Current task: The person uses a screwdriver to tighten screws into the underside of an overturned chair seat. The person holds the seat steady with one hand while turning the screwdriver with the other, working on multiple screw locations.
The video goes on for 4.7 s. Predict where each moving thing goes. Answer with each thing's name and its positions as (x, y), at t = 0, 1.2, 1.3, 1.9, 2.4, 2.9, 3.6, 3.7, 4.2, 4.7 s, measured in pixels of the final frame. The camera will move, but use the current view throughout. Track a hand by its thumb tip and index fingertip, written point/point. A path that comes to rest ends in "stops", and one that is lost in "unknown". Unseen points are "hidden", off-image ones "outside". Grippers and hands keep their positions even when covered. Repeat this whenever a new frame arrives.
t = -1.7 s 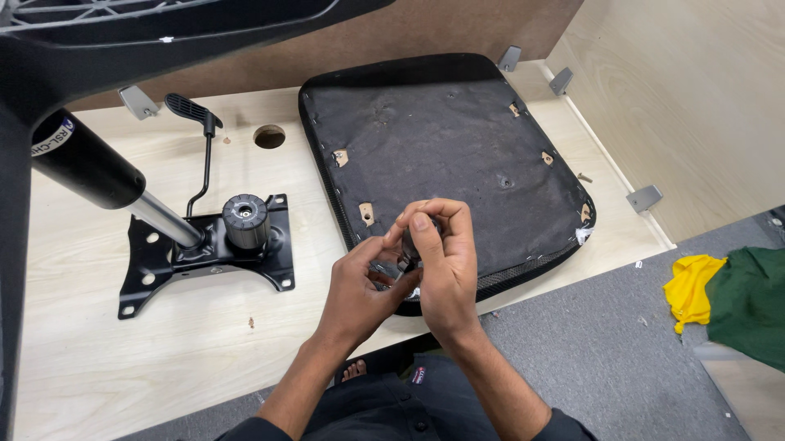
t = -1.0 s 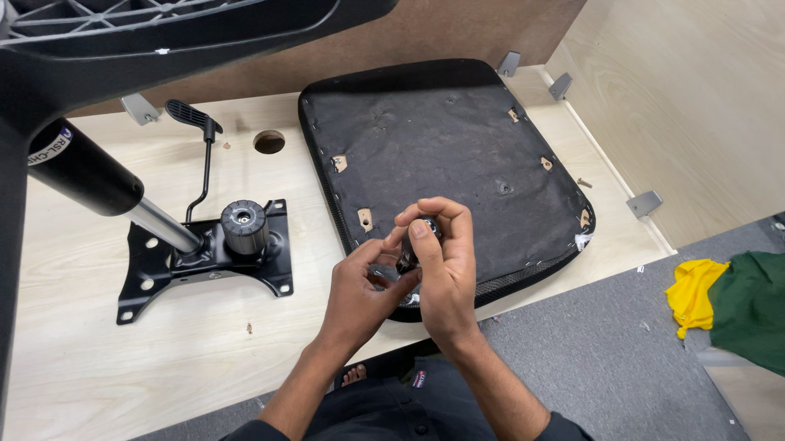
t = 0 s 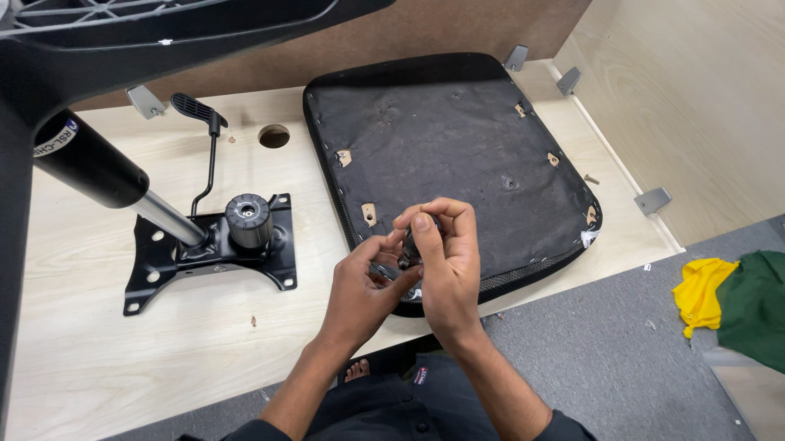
right hand: (426, 222)/(421, 213) (436, 214)/(419, 207) (439, 216)/(421, 206) (422, 222)/(417, 214) (430, 222)/(420, 210) (432, 221)/(420, 213) (444, 215)/(409, 216) (442, 223)/(423, 210) (432, 220)/(419, 217) (426, 220)/(417, 214)

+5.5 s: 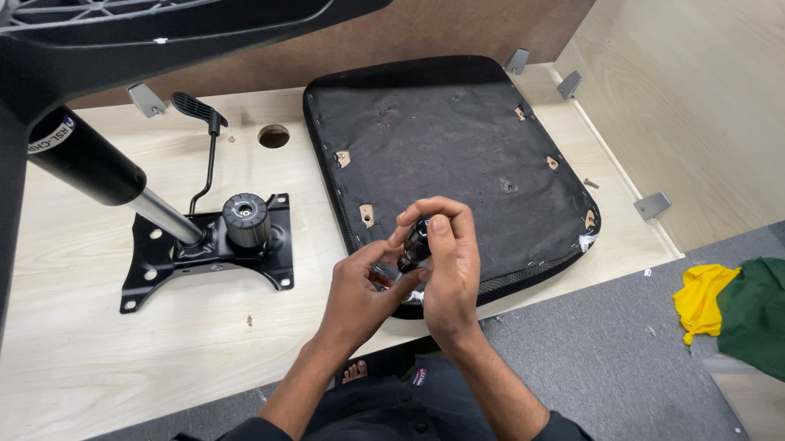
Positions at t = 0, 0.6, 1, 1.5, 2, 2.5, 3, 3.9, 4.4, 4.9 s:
left hand: (427, 274)/(413, 252) (427, 275)/(407, 260) (427, 276)/(409, 262) (428, 276)/(412, 256) (426, 274)/(414, 255) (422, 291)/(406, 257) (398, 297)/(398, 286) (404, 291)/(400, 281) (404, 290)/(401, 288) (407, 285)/(400, 286)
right hand: (441, 223)/(418, 216) (437, 220)/(421, 219) (434, 222)/(423, 217) (444, 221)/(422, 214) (444, 220)/(419, 217) (449, 220)/(422, 217) (443, 217)/(431, 216) (425, 220)/(396, 218) stops

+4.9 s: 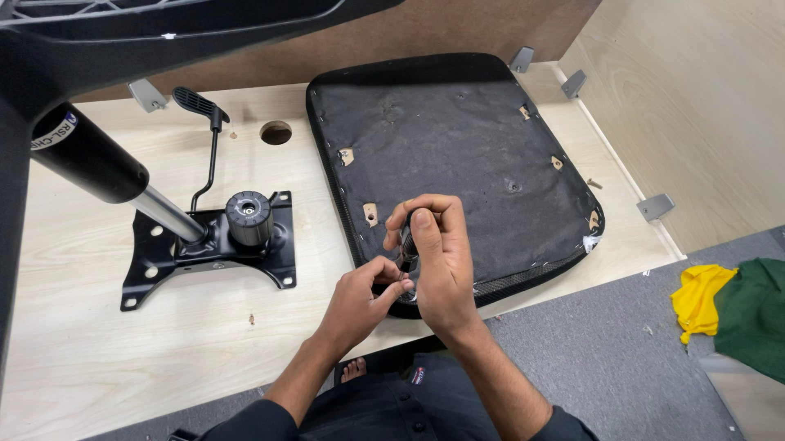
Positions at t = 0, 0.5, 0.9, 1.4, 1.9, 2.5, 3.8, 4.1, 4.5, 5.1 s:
right hand: (425, 218)/(408, 215) (423, 211)/(412, 210) (428, 212)/(402, 209) (434, 209)/(404, 210) (430, 210)/(405, 211) (429, 209)/(418, 202) (434, 203)/(411, 203) (434, 206)/(402, 205) (432, 206)/(402, 207) (434, 204)/(409, 206)

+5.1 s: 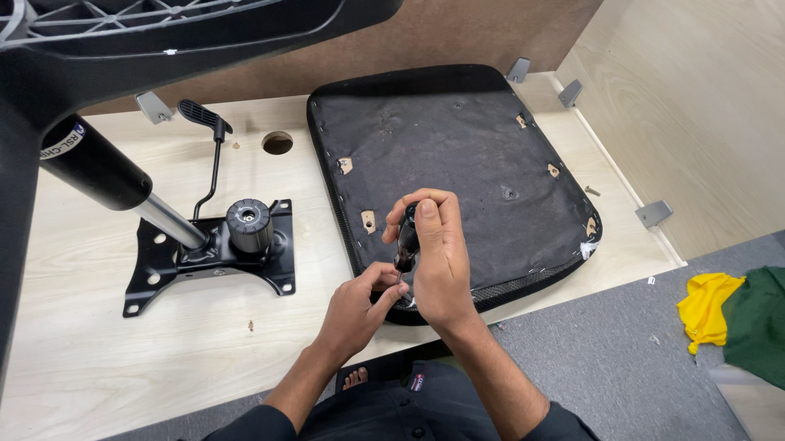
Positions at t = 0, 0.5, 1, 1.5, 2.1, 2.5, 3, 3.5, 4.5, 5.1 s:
right hand: (429, 206)/(404, 209) (418, 207)/(405, 213) (413, 210)/(405, 208) (429, 204)/(387, 218) (426, 207)/(392, 211) (418, 204)/(396, 210) (409, 206)/(401, 205) (425, 211)/(397, 204) (425, 201)/(402, 198) (420, 203)/(391, 202)

